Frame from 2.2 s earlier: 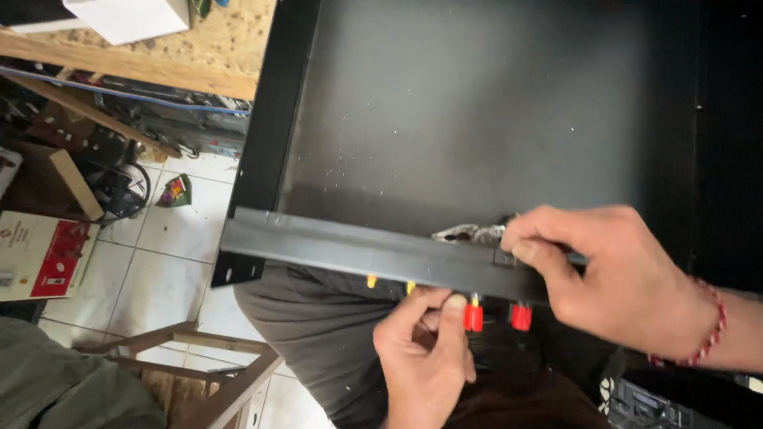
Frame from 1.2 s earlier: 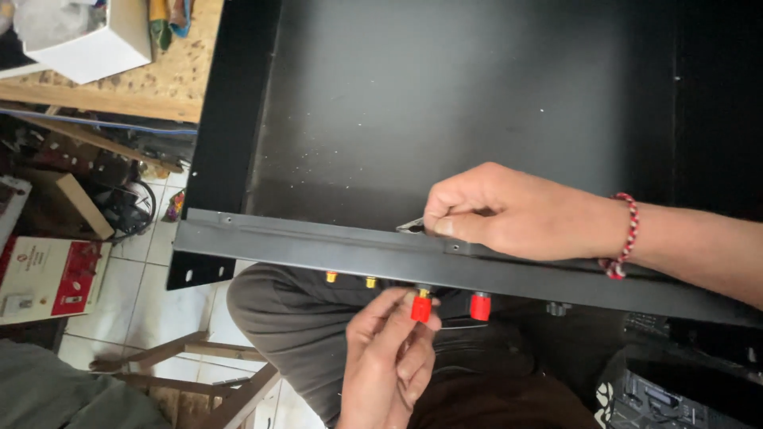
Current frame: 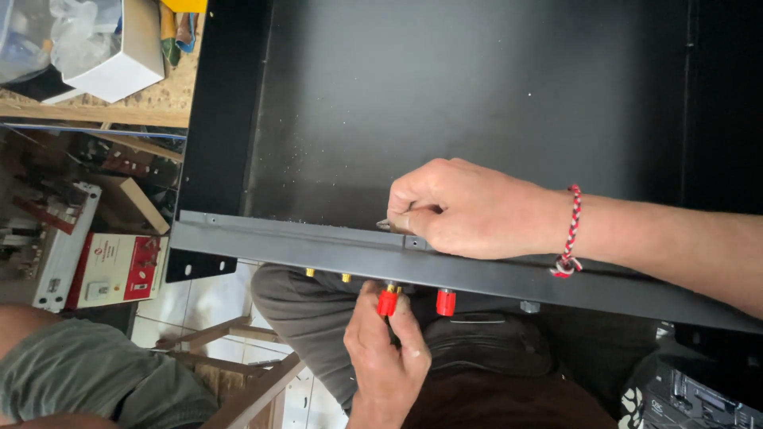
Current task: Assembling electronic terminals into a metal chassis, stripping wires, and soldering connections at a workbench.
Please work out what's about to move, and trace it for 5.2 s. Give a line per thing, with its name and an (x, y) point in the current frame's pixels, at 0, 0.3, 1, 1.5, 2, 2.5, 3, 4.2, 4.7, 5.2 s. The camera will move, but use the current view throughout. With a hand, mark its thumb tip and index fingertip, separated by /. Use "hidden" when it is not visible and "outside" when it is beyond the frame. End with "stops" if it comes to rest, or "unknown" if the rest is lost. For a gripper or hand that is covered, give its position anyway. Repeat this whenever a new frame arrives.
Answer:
black binding post with gold stem: hidden hidden (385, 326) (384, 316) (328, 339) (372, 263) (356, 185) (346, 159) (361, 164) (383, 155)
left hand: (396, 304)/(396, 310) (404, 305)/(399, 308) (379, 331)/(396, 328) (374, 327)/(390, 296) (309, 365)/(330, 315) (362, 282)/(329, 215) (347, 225)/(280, 168) (328, 187)/(331, 146) (331, 189)/(347, 155) (12, 109)/(32, 90)
right hand: (422, 212)/(435, 234) (436, 216)/(435, 236) (415, 193)/(413, 221) (422, 162)/(423, 187) (363, 240)/(356, 244) (390, 251)/(350, 250) (384, 167)/(345, 175) (416, 128)/(368, 113) (425, 127)/(387, 133) (437, 147)/(411, 132)

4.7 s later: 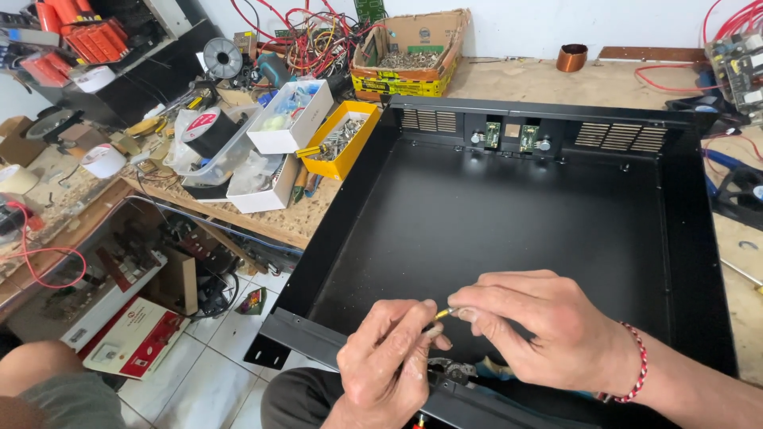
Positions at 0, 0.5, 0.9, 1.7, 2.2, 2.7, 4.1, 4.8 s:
black binding post with gold stem: (439, 316) (441, 310) (452, 311) (447, 295) (586, 152) (602, 188) (599, 236) (494, 203)
clear plastic tub of connectors: (215, 151) (215, 151) (215, 149) (187, 125) (421, 177) (536, 291) (538, 286) (538, 286)
roll of black tape with red and white core: (209, 131) (209, 131) (209, 131) (172, 101) (416, 140) (546, 266) (443, 191) (447, 193)
left hand: (420, 325)/(434, 309) (246, 230)/(258, 221) (165, 144)/(167, 162) (158, 161)/(143, 150) (335, 189)/(341, 189) (458, 264)/(455, 267) (443, 203)/(450, 195) (491, 201)/(495, 198)
right hand: (477, 305)/(456, 303) (478, 315)/(463, 301) (490, 305)/(475, 299) (470, 316)/(465, 295) (636, 161)/(626, 160) (637, 195)/(634, 192) (631, 241)/(625, 234) (512, 180)/(497, 194)

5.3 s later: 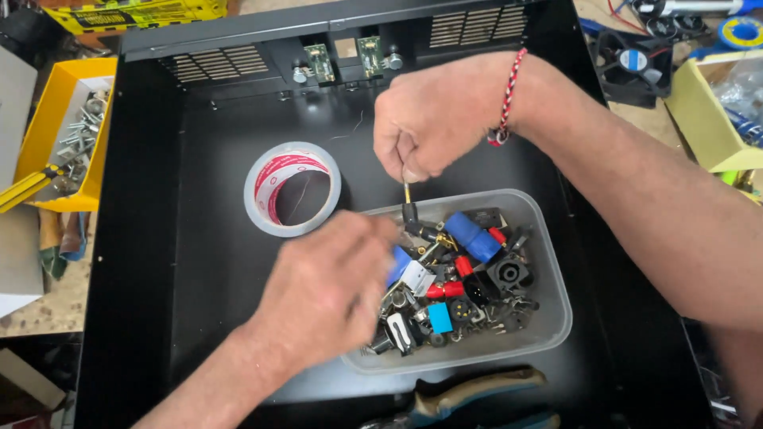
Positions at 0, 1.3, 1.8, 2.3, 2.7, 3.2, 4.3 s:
black binding post with gold stem: (409, 205) (363, 109) stops
left hand: (372, 259)/(387, 258) (407, 282)/(416, 283) (485, 315)/(532, 289) (452, 320)/(516, 267) (391, 254)/(369, 284) (395, 273)/(372, 273) (449, 278)/(437, 263)
right hand: (425, 163)/(419, 183) (400, 88)/(379, 92) (409, 81)/(395, 87) (407, 84)/(397, 90) (401, 86)/(385, 88) (406, 88)/(394, 95) (398, 92)/(388, 91)

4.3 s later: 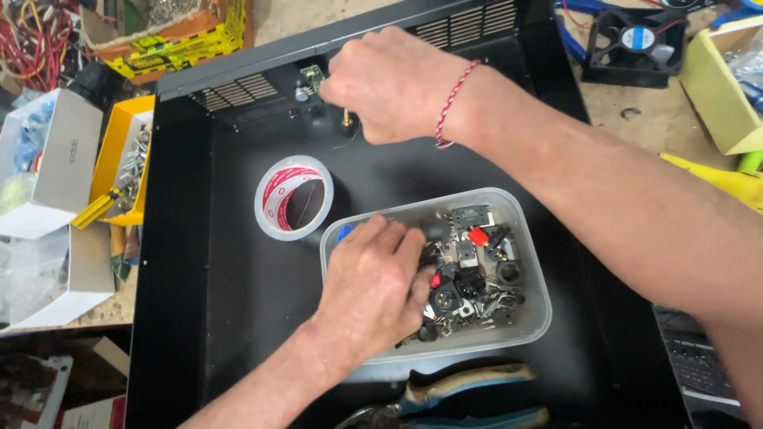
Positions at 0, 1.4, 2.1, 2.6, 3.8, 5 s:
black binding post with gold stem: (347, 122) (416, 252) (424, 311) hidden hidden hidden
black binding post with gold stem: hidden (314, 267) (347, 269) (373, 249) (362, 242) (355, 268)
left hand: (425, 272)/(410, 258) (304, 291)/(303, 258) (343, 294)/(332, 270) (371, 279)/(358, 246) (365, 263)/(351, 236) (364, 269)/(375, 274)
right hand: (374, 100)/(366, 101) (414, 220)/(408, 230) (405, 254)/(389, 267) (430, 226)/(408, 233) (421, 228)/(382, 223) (413, 250)/(387, 245)

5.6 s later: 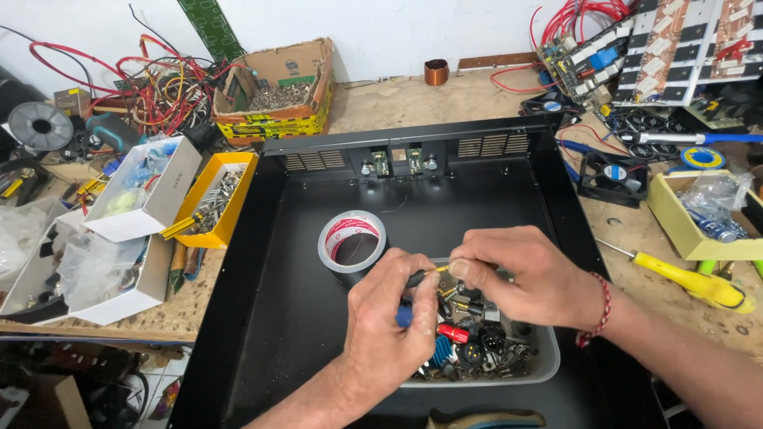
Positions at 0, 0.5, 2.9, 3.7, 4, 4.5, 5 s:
black binding post with gold stem: (427, 274) (424, 271) (662, 329) (621, 360) stops
left hand: (429, 277)/(433, 272) (430, 272)/(432, 273) (673, 350)/(667, 333) (623, 370)/(619, 377) (622, 369)/(617, 374) (625, 368)/(616, 381) (627, 367)/(615, 364)
right hand: (457, 267)/(453, 271) (461, 260)/(455, 282) outside outside outside outside outside

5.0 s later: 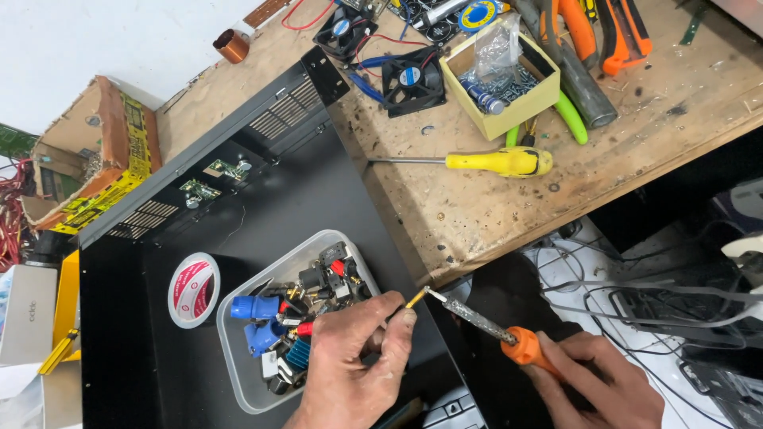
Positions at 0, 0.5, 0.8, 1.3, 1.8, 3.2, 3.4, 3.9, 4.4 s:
orange-handled soldering iron: (515, 343) (519, 346) (520, 342) (518, 346) (513, 343) (524, 315) (522, 339) (513, 339) (531, 319)
left hand: (409, 316)/(412, 310) (409, 315)/(410, 312) (409, 316)/(413, 312) (408, 314)/(413, 311) (404, 310)/(398, 345) (410, 315)/(409, 312) (407, 315)/(407, 313) (404, 311)/(404, 334) (400, 308)/(399, 341)
right hand: (525, 358)/(539, 339) (529, 357)/(541, 338) (524, 351)/(546, 337) (529, 361)/(545, 340) (521, 356)/(540, 336) (535, 335)/(549, 312) (530, 351)/(537, 328) (524, 348)/(530, 324) (540, 339)/(545, 318)

